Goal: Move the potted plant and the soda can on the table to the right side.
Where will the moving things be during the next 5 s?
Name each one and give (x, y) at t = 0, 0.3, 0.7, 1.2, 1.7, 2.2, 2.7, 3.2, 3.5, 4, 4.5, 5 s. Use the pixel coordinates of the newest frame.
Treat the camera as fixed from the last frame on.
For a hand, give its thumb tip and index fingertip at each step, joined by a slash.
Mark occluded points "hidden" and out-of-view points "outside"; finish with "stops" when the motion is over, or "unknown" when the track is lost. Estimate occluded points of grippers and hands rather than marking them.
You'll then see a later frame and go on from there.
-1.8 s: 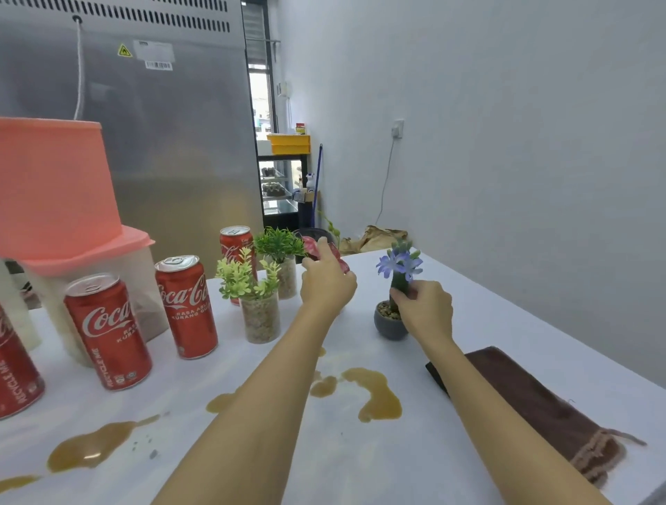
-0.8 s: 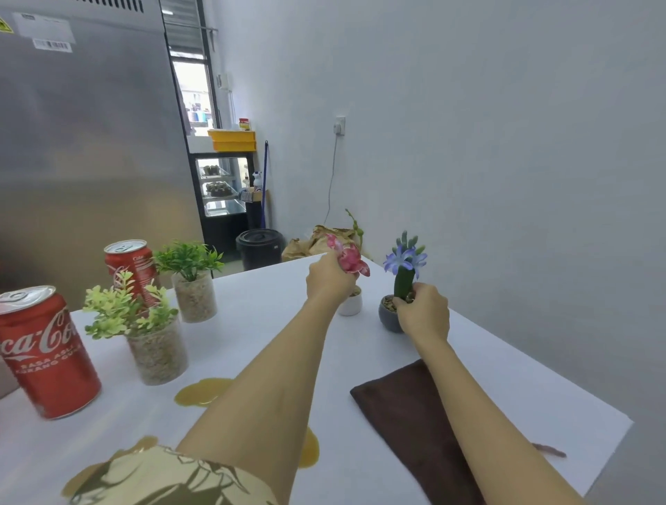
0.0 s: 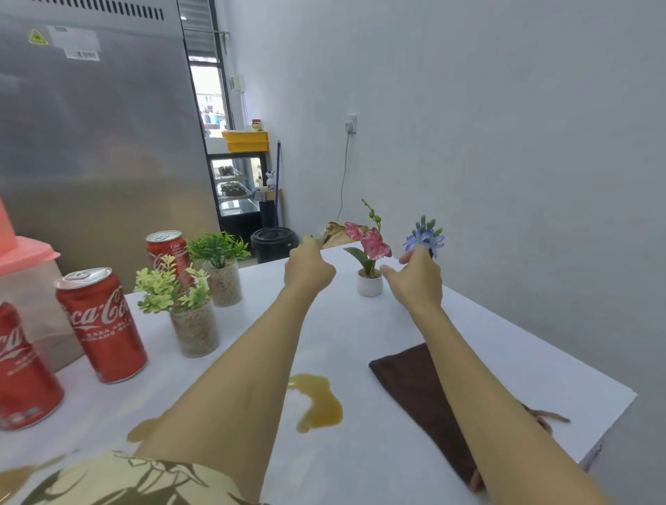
light green potted plant: (187, 312) (187, 312) (179, 317) (202, 309) (261, 267) (300, 263) (357, 276) (399, 288) (397, 286) (394, 281) stops
dark green potted plant: (222, 269) (222, 269) (222, 269) (222, 269) (213, 268) (227, 267) (310, 253) (359, 282) (361, 281) (356, 272) stops
left hand: (318, 269)/(315, 248) (230, 243)/(233, 223) (94, 274)/(110, 249) (147, 250)/(154, 231) (202, 249)/(214, 219) (228, 248)/(230, 246) (311, 214)/(314, 210) (350, 261)/(351, 252) (362, 282)/(348, 242) (304, 247)/(312, 224) (50, 238)/(83, 224) (23, 246)/(71, 237)
right hand: (384, 264)/(404, 258) (288, 279)/(307, 273) (160, 341)/(199, 301) (188, 308)/(221, 273) (270, 248)/(279, 256) (308, 247)/(317, 250) (364, 252)/(372, 268) (408, 276)/(407, 281) (404, 273)/(408, 276) (363, 250)/(378, 204) (101, 287)/(143, 234) (73, 323)/(113, 271)

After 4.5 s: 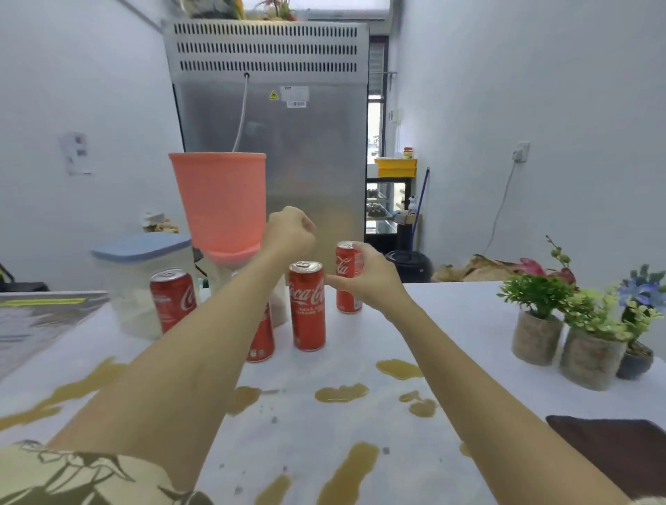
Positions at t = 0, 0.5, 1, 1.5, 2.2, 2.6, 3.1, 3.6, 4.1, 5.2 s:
red Coca-Cola can: (307, 306) (316, 308) (423, 276) (460, 297) (518, 328) (523, 326) (528, 328) stops
red Coca-Cola can: (349, 275) (349, 275) (348, 279) (366, 282) (477, 300) (482, 299) (489, 267) stops
red Coca-Cola can: (260, 335) (260, 335) (260, 335) (260, 335) (260, 335) (260, 335) (260, 335) (260, 335) (246, 317) (479, 318)
red Coca-Cola can: (175, 300) (175, 300) (175, 300) (175, 300) (175, 300) (175, 300) (175, 300) (175, 300) (177, 321) (426, 298)
left hand: (298, 235)/(313, 228) (281, 239)/(303, 236) (360, 261)/(344, 238) (380, 266)/(367, 243) (503, 278)/(488, 259) (508, 277)/(489, 254) (405, 225)/(414, 201) (197, 241)/(212, 234) (202, 297)/(182, 269) (452, 281)/(434, 259)
right hand: (323, 275)/(349, 241) (298, 297)/(325, 265) (405, 251)/(438, 222) (442, 268)/(472, 243) (508, 300)/(514, 271) (523, 304)/(517, 269) (453, 239)/(471, 212) (231, 280)/(261, 256) (224, 306)/(252, 266) (460, 289)/(479, 268)

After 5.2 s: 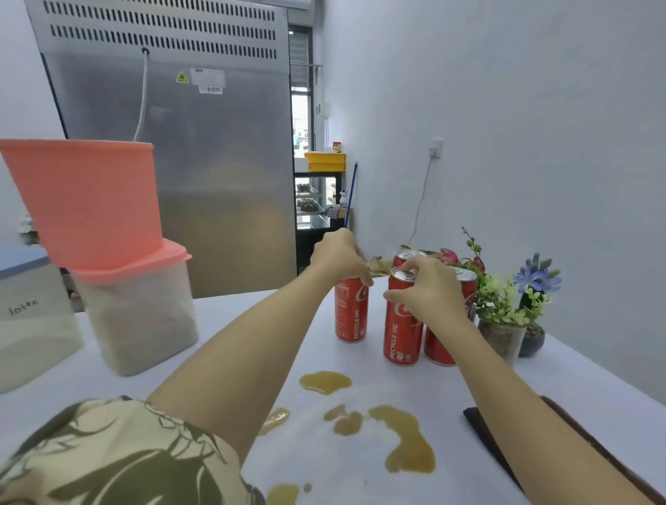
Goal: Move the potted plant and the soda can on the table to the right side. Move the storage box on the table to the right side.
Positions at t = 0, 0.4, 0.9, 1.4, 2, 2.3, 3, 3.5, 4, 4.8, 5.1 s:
red Coca-Cola can: (352, 302) (370, 296) stops
salmon pink plastic tub: (88, 203) (88, 203) (88, 203) (88, 203) (96, 201) (117, 201) (271, 198) (299, 196) (305, 193) stops
clear container with pink lid: (137, 310) (137, 310) (137, 310) (137, 310) (145, 313) (152, 311) (284, 298) (310, 293) stops
clear container with blue lid: (29, 312) (29, 312) (29, 312) (29, 312) (29, 312) (29, 312) (29, 312) (29, 312) (29, 312) (38, 311) (67, 304)
left hand: (376, 282)/(359, 259) (390, 271)/(377, 247) (318, 251)/(318, 221) (119, 226)/(95, 219) (143, 250)/(37, 231) (149, 252)/(49, 229) (288, 246)/(220, 222) (314, 240)/(262, 221) (188, 222)/(168, 224) outside (8, 272)/outside
right hand: (384, 290)/(401, 266) (387, 295)/(402, 254) (346, 245)/(369, 218) (170, 262)/(211, 250) (145, 245)/(191, 241) (168, 253)/(194, 240) (304, 246)/(317, 240) (328, 241)/(338, 240) (254, 203)/(272, 199) (12, 250)/(55, 233) (24, 261)/(59, 248)

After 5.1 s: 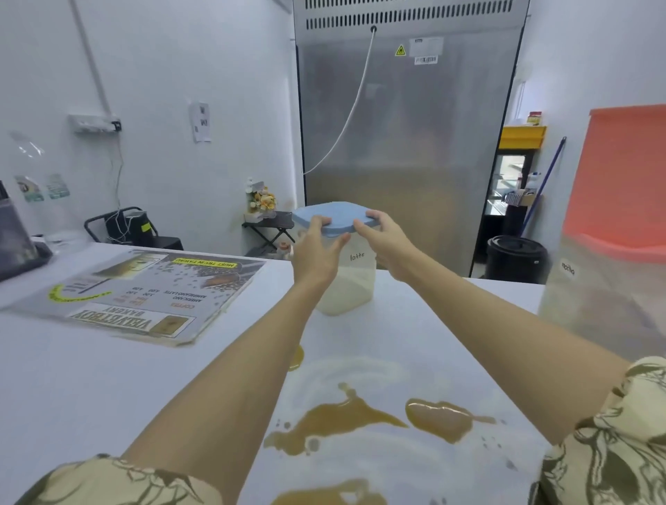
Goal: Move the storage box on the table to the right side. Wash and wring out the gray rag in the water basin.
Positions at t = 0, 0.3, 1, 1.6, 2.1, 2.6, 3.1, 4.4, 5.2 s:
salmon pink plastic tub: (622, 177) (622, 177) (622, 177) (645, 175) (658, 174) outside outside hidden hidden
clear container with blue lid: (340, 258) (417, 246) (501, 272) (495, 268) (495, 268) (495, 268) (495, 268) hidden hidden
left hand: (348, 228)/(330, 220) (421, 215)/(407, 205) (494, 244)/(487, 228) (660, 210)/(582, 169) (644, 206)/(564, 171) outside/(628, 226) outside unknown
right hand: (352, 220)/(363, 212) (443, 205)/(451, 193) (598, 214)/(587, 219) outside outside outside unknown

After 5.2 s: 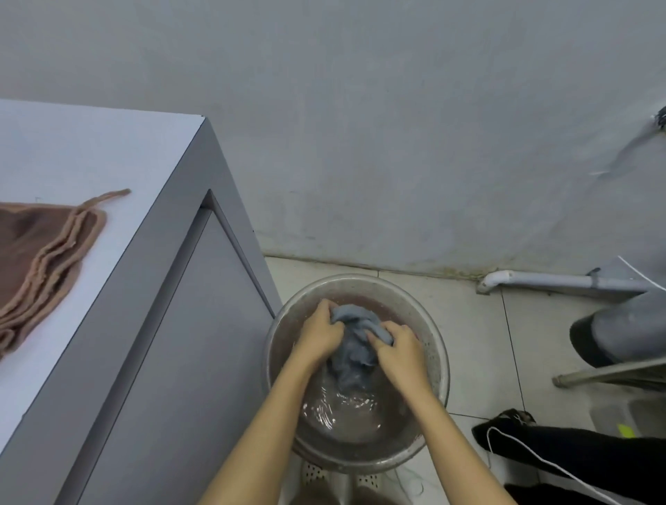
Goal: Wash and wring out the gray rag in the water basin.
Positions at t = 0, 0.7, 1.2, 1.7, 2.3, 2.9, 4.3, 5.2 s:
gray rag: (355, 344) (351, 354) (351, 348) (358, 341) (356, 316) (350, 356) (359, 359) (354, 344)
left hand: (337, 322)/(342, 313) (335, 321)/(341, 328) (340, 314)/(337, 322) (354, 305)/(364, 313) (362, 243)/(367, 256) (332, 358)/(336, 334) (353, 363)/(347, 321) (339, 345)/(334, 328)
right hand: (370, 330)/(367, 332) (362, 345)/(358, 346) (361, 345)/(358, 329) (362, 339)/(359, 290) (359, 321)/(360, 331) (365, 377)/(363, 338) (370, 349)/(351, 336) (366, 345)/(370, 331)

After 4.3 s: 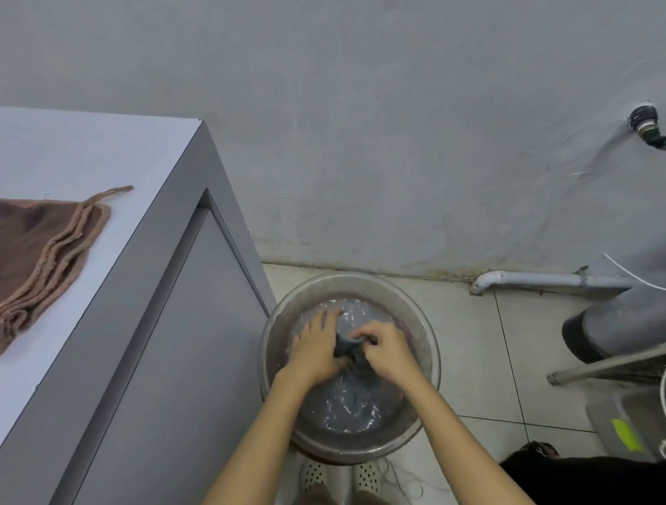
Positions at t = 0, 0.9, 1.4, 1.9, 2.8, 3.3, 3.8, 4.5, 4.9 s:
gray rag: (354, 352) (349, 339) (344, 323) (366, 304) (348, 350) (358, 320) (365, 312) (346, 327) (353, 305)
left hand: (348, 357)/(342, 317) (334, 340)/(329, 324) (347, 323)/(343, 323) (338, 315)/(342, 320) (340, 340)/(348, 332) (342, 325)/(351, 317) (318, 314)/(330, 314) (337, 262)/(348, 276) (343, 223)/(356, 234)
right hand: (364, 342)/(346, 331) (360, 339)/(364, 326) (341, 331)/(339, 305) (370, 273)/(377, 265) (340, 363)/(349, 340) (361, 294)/(357, 281) (378, 259)/(364, 249) (369, 345)/(383, 321) (350, 347)/(347, 355)

